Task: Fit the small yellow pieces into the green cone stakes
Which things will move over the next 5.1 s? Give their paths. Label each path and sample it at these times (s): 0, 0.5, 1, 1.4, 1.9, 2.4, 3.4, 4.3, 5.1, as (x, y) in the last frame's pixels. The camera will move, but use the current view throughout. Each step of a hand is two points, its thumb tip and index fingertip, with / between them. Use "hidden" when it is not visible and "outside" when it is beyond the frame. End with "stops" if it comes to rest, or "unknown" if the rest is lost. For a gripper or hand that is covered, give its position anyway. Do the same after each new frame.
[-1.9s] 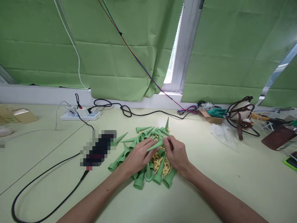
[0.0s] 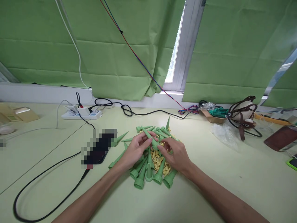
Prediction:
small yellow piece: hidden hidden hidden hidden hidden (173, 137) (174, 137) (164, 138) (160, 143)
left hand: (154, 137)/(157, 135) (157, 141)/(158, 143) (156, 142)/(151, 146) (157, 143)/(151, 147) (157, 144)/(152, 146) (157, 143)/(153, 146) (157, 143)/(152, 146) (156, 141)/(151, 144) (156, 145)/(153, 147)
right hand: (159, 146)/(161, 146) (154, 152)/(160, 152) (175, 130)/(176, 137) (175, 134)/(174, 136) (175, 134)/(173, 137) (174, 137)/(174, 137) (175, 136)/(175, 136) (166, 140)/(163, 137) (162, 144)/(160, 145)

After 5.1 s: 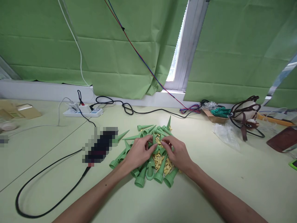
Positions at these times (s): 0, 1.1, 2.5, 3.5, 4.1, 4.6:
right hand: (163, 143)/(161, 144) (163, 143)/(162, 141) (163, 142)/(162, 145) (162, 143)/(162, 146) (162, 143)/(163, 149) (163, 142)/(168, 152)

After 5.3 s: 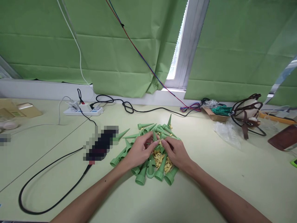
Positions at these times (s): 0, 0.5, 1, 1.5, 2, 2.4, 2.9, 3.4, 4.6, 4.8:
green cone stake: (156, 141) (156, 141) (157, 140) (154, 139) (156, 141) (158, 142) (159, 137) (161, 142) (162, 137) (163, 138)
small yellow piece: (161, 141) (161, 142) (161, 141) (160, 140) (160, 141) (162, 143) (164, 139) (164, 141) (166, 140) (167, 140)
left hand: (160, 142)/(158, 143) (160, 142)/(160, 142) (161, 143)/(159, 144) (158, 139)/(157, 139) (161, 142)/(160, 141) (161, 144)/(162, 144) (154, 132)/(155, 135) (160, 138)/(161, 135) (160, 142)/(159, 132) (158, 138)/(156, 146)
right hand: (162, 140)/(167, 149) (163, 141)/(167, 150) (163, 140)/(170, 151) (161, 142)/(160, 141) (163, 141)/(165, 150) (163, 142)/(169, 152) (167, 137)/(170, 147) (167, 138)/(170, 148) (170, 137)/(170, 148) (171, 137)/(172, 147)

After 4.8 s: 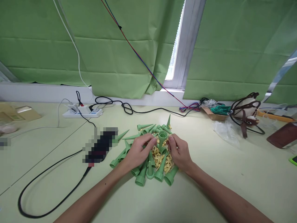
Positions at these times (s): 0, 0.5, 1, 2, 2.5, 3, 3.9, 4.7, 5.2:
green cone stake: (162, 139) (158, 145) (160, 143) (158, 144) (160, 146) (161, 144) (162, 147) (161, 140) (159, 143)
left hand: (157, 139)/(155, 147) (155, 137)/(150, 153) (160, 142)/(154, 150) (159, 146)/(163, 143) (156, 146)/(165, 144) (159, 140)/(157, 146) (157, 149)/(164, 143) (156, 138)/(153, 148) (157, 139)/(150, 150)
right hand: (170, 137)/(171, 147) (166, 141)/(164, 149) (166, 140)/(168, 149) (163, 141)/(168, 150) (165, 138)/(169, 151) (166, 138)/(168, 147) (166, 138)/(169, 152) (166, 138)/(167, 147) (164, 140)/(167, 149)

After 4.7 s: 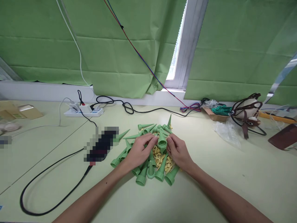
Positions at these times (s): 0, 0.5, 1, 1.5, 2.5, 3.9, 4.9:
green cone stake: (162, 139) (160, 142) (160, 140) (162, 143) (158, 144) stops
left hand: (157, 137)/(154, 147) (158, 138)/(151, 150) (162, 144)/(161, 150) (160, 147)/(166, 146) (158, 140)/(154, 150) stops
right hand: (167, 138)/(168, 147) (165, 140)/(168, 149) (165, 140)/(170, 149) (165, 139)/(171, 150) (162, 145)/(170, 152) (158, 150)/(162, 155) (157, 149)/(163, 154)

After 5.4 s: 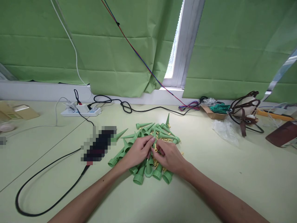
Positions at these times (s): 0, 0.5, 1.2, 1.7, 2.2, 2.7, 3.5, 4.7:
green cone stake: hidden hidden (148, 136) (151, 137) (152, 140) (152, 141) (152, 141) (154, 144)
left hand: (157, 139)/(153, 149) (157, 139)/(153, 149) (154, 138)/(152, 134) (153, 139)/(154, 135) (151, 138)/(152, 139) (150, 137)/(151, 138) (151, 137)/(152, 139) (154, 140)/(157, 141)
right hand: (154, 149)/(160, 154) (154, 149)/(160, 153) (166, 135)/(169, 142) (165, 137)/(165, 141) (164, 138)/(164, 142) (157, 151)/(159, 153) (158, 144)/(158, 147) (160, 142)/(157, 139)

